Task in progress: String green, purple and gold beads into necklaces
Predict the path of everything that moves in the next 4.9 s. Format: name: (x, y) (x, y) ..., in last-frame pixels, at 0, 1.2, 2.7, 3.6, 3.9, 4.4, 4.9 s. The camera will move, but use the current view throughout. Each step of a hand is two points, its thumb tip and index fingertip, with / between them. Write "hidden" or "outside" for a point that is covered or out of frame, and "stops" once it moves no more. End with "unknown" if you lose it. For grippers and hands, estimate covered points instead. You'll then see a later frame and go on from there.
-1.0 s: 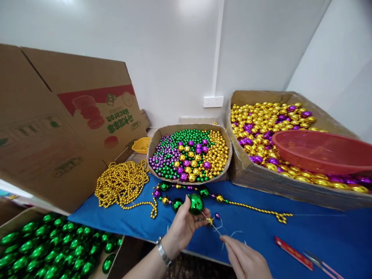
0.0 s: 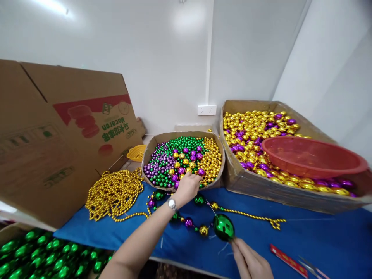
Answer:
large green bead: (223, 227) (226, 225) (239, 235) (239, 235) (239, 235) hidden hidden
large purple bead: hidden hidden hidden (201, 193) (205, 197) (213, 208) (227, 221)
beading needle with thread: (212, 209) (211, 205) (229, 199) (220, 219) (220, 218) (222, 221) (215, 204)
left hand: (200, 183)/(203, 183) (204, 192)/(206, 190) (207, 181)/(207, 179) (199, 188)/(198, 186) (204, 195)/(203, 192) (208, 201)/(208, 193) (205, 184)/(204, 183)
right hand: (235, 248)/(227, 240) (236, 244)/(228, 237) (239, 218)/(231, 212) (237, 242)/(228, 233) (237, 241)/(227, 232) (233, 238)/(224, 231) (236, 237)/(228, 230)

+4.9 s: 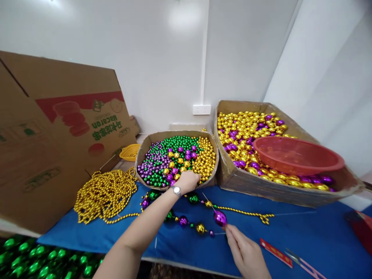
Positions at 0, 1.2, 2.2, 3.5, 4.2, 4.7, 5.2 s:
large gold bead: hidden hidden hidden (194, 190) (194, 191) (200, 197) (197, 197)
beading needle with thread: (209, 202) (210, 207) (210, 200) (206, 207) (205, 207) (208, 211) (204, 206)
small green bead: hidden (204, 197) (217, 209) (208, 209) stops
left hand: (200, 183)/(199, 182) (206, 199)/(204, 191) (191, 181)/(191, 177) (189, 180)/(198, 184) (187, 182)/(196, 187) (194, 189)/(199, 191) (192, 190)/(197, 191)

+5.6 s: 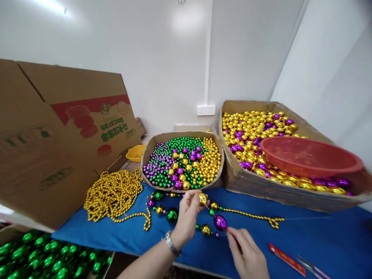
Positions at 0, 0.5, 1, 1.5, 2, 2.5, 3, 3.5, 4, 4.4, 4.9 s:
large gold bead: (202, 199) (200, 201) (198, 201) (200, 200) (198, 198) (198, 199) (198, 199) (202, 203) (206, 208) stops
beading needle with thread: (208, 208) (207, 209) (205, 210) (205, 209) (204, 208) (204, 208) (204, 208) (206, 212) (195, 198) (194, 199) (198, 201)
small purple bead: hidden hidden hidden hidden hidden hidden hidden hidden hidden (181, 182) (194, 195)
left hand: (198, 193)/(201, 193) (195, 194)/(200, 193) (192, 193)/(200, 191) (198, 197)/(201, 192) (194, 193)/(199, 191) (198, 198)/(199, 191) (197, 197)/(200, 192) (203, 206)/(203, 196) (165, 171)/(168, 170) (180, 181)/(182, 178) (194, 194)/(194, 191)
right hand: (229, 236)/(225, 229) (228, 237)/(223, 231) (224, 236)/(220, 235) (222, 237)/(219, 235) (222, 237)/(218, 234) (225, 238)/(220, 232) (224, 239)/(219, 234) (221, 232)/(219, 225) (226, 230)/(224, 223) (224, 231)/(223, 223) (228, 231)/(227, 224)

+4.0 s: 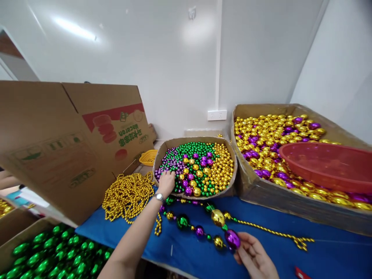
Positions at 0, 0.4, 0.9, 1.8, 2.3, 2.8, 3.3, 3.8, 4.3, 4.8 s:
large purple bead: (232, 239) (230, 239) (234, 239) (276, 264) (215, 238) stops
large gold bead: (218, 218) (214, 217) (216, 218) (270, 252) (292, 271) (235, 246) stops
beading needle with thread: (206, 205) (205, 207) (210, 209) (264, 244) (282, 224) outside outside outside (292, 233) (233, 232)
multicolored bead necklace: (183, 213) (183, 213) (183, 213) (197, 216) (202, 216) (191, 216) (184, 207) (188, 215) stops
small green bead: (225, 228) (221, 226) (225, 227) hidden hidden (225, 244) stops
small purple bead: hidden (192, 188) (204, 202) hidden hidden (246, 249) stops
left hand: (176, 176)/(178, 175) (190, 186)/(192, 183) (205, 201)/(205, 198) (266, 240)/(270, 242) (281, 212)/(284, 213) (250, 269)/(247, 257) (201, 227)/(205, 226) (152, 219)/(152, 211) unknown
right hand: (240, 244)/(239, 235) (238, 245)/(237, 236) (243, 245)/(242, 238) (280, 264)/(278, 259) (296, 252)/(283, 248) outside/(363, 235) outside/(362, 249) (354, 248)/(342, 241) unknown

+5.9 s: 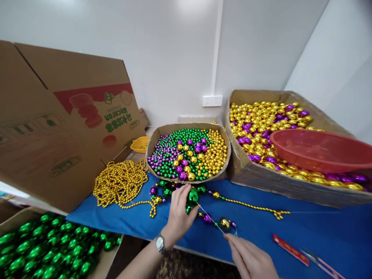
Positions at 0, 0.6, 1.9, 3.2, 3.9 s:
large green bead: (192, 197) (203, 208) (203, 205) (218, 221) (217, 222)
beading needle with thread: (211, 219) (217, 224) (216, 221) (206, 203) (205, 206)
left hand: (195, 204)/(192, 186) (204, 220)/(207, 210) (204, 207)/(195, 190) (177, 174)/(179, 171) (198, 196)/(200, 191)
right hand: (235, 247)/(224, 236) (231, 242)/(221, 232) (229, 239)/(220, 230) (234, 239)/(225, 230) (235, 240)/(224, 232)

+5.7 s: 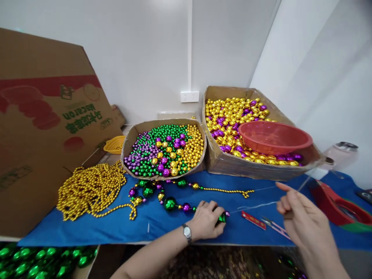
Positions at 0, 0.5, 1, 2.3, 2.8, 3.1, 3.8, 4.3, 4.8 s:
large green bead: (221, 217) (202, 211) (204, 210) (202, 203) stops
beading needle with thread: (303, 184) (282, 178) (294, 178) (228, 200) (220, 202) (221, 203) (211, 198) (246, 183) (249, 188)
small purple bead: (227, 213) (227, 213) (227, 213) (207, 195) (200, 193) (200, 195) hidden hidden (209, 211)
left hand: (224, 225)/(225, 212) (206, 220)/(206, 200) (197, 213)/(207, 198) (213, 199)/(211, 194) (203, 197)/(201, 191) (204, 198)/(202, 193) (216, 208)/(215, 207) (215, 212)/(217, 210) (195, 174)/(197, 174)
right hand: (284, 190)/(275, 185) (266, 191)/(260, 187) (268, 188)/(264, 184) (250, 206)/(245, 204) (244, 213)/(237, 207) (242, 212)/(235, 207) (216, 200)/(212, 197) (244, 193)/(239, 188) (245, 203)/(237, 196)

